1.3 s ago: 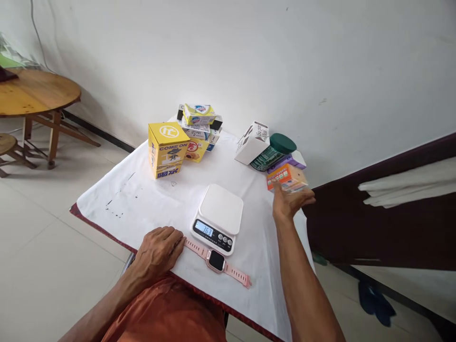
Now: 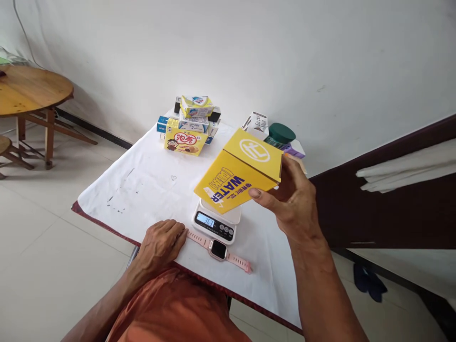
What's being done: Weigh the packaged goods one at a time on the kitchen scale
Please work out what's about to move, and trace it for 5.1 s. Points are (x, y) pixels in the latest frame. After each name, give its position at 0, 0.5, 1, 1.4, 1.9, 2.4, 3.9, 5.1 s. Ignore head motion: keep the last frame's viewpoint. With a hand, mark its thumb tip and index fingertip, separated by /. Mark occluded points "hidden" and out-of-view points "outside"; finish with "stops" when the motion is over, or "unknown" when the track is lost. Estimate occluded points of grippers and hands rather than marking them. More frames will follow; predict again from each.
large yellow WATER box: (239, 172) (252, 190) (248, 186) (287, 167) (278, 150) stops
small yellow soap box: (196, 106) (196, 106) (196, 106) (196, 106) (196, 106) (196, 106) (233, 194) hidden
left hand: (184, 230)/(183, 236) (186, 230)/(184, 234) (221, 207)/(226, 176) (252, 187)/(256, 162) (263, 166)/(259, 146) (253, 168)/(252, 150) (228, 205)/(228, 183) unknown
right hand: (246, 191)/(263, 151) (259, 214)/(271, 170) (243, 217)/(255, 185) (270, 190)/(282, 169) (271, 165)/(275, 157) (253, 186)/(260, 184) (260, 193)/(257, 193) (266, 189)/(262, 193)

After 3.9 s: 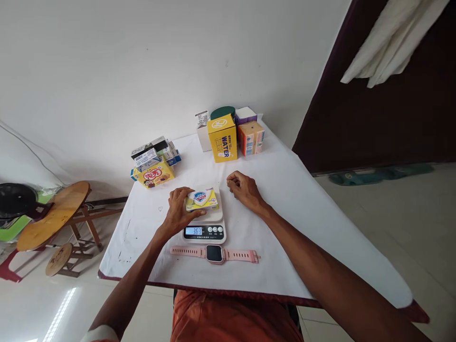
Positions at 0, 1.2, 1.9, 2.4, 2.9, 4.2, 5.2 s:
small yellow soap box: (202, 199) hidden (207, 146) stops
small white soap box: (146, 159) (146, 159) (146, 159) (149, 155) (146, 157) (193, 167) (201, 150)

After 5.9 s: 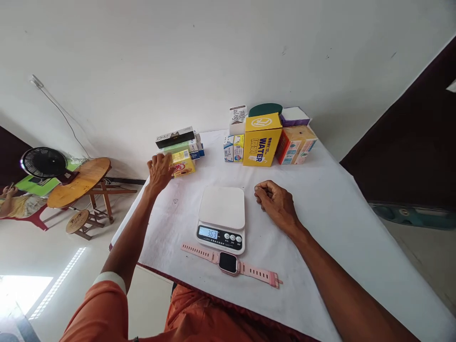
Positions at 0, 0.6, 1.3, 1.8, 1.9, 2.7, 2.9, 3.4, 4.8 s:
yellow cream puff snack box: (178, 164) (216, 189) (226, 186) (298, 150) (296, 153) (291, 159) stops
black and white R&O toothpaste box: (175, 138) (175, 138) (175, 138) (175, 138) (175, 138) (179, 136) (176, 136) (175, 131) (280, 143)
left hand: (176, 169)/(172, 155) (207, 188)/(203, 175) (216, 180)/(211, 168) (286, 144)/(283, 133) (288, 147)/(284, 138) (190, 140)/(181, 127) (178, 143)/(169, 132) (168, 143)/(164, 135) (258, 153)/(254, 141)

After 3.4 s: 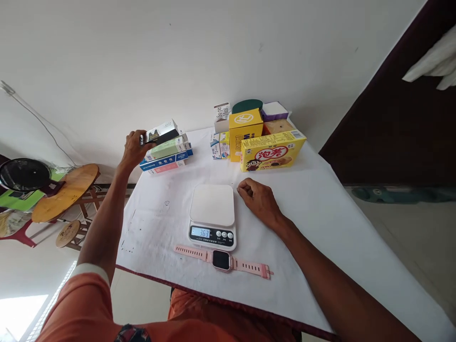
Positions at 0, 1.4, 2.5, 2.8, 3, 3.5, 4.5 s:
black and white R&O toothpaste box: (160, 134) (256, 140) (267, 135) stops
light green toothpaste box: (168, 148) (168, 148) (173, 147) (171, 148) (168, 144) (219, 198) (261, 172)
left hand: (155, 147)/(150, 139) (241, 151)/(236, 139) (176, 155)/(167, 141) (172, 157)/(168, 146) (171, 155)/(167, 144) (214, 210)/(212, 191) (243, 183)/(244, 165)
right hand: (240, 189)/(241, 193) (243, 187)/(242, 189) (241, 188)/(242, 192) (241, 188)/(242, 192) (242, 187)/(243, 191) (242, 187)/(242, 190) (265, 233)/(263, 234)

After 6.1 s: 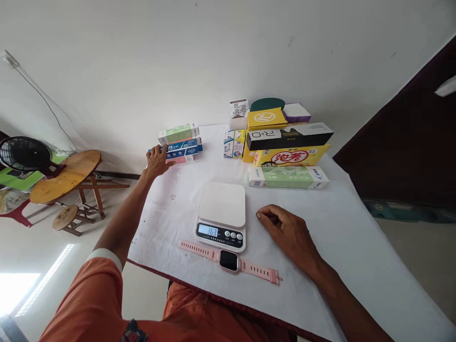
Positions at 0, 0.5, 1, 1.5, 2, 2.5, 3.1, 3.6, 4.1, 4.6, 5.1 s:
blue toothpaste box: (177, 150) (176, 159) (222, 202) (229, 200) (296, 165) (288, 170) stops
light green toothpaste box: (178, 134) (178, 134) (178, 134) (178, 134) (178, 134) (178, 134) (181, 129) (192, 152) (233, 198) (246, 191) (299, 155)
left hand: (173, 161)/(167, 146) (170, 170)/(165, 160) (202, 206)/(204, 191) (211, 204)/(213, 189) (278, 172)/(275, 157) (224, 149)/(222, 141) (183, 136)/(175, 127) (184, 162)/(183, 147) (223, 208)/(221, 187) (226, 199)/(225, 180) (279, 161)/(271, 149)
right hand: (259, 213)/(260, 219) (261, 212)/(262, 218) (275, 205)/(273, 211) (275, 209)/(272, 215) (275, 211)/(272, 213) (272, 213)/(274, 219) (274, 210)/(276, 219) (273, 210)/(273, 219) (272, 211)/(271, 217) stops

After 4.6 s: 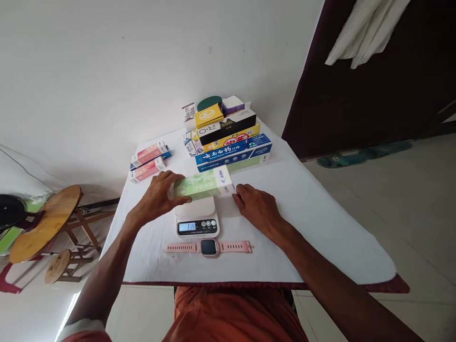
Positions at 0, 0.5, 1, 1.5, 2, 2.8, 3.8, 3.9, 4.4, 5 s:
light green toothpaste box: (202, 184) (235, 142) (230, 148) stops
pink toothpaste box: (147, 171) (147, 171) (147, 171) (151, 169) (148, 183) (195, 195) (230, 133) stops
left hand: (191, 196)/(187, 180) (225, 151)/(218, 143) (164, 162)/(159, 154) (155, 176)/(150, 168) (149, 190)/(146, 182) (190, 210)/(192, 188) (212, 147)/(207, 131) (188, 149)/(183, 136) (149, 159)/(145, 149) (147, 163)/(142, 156)

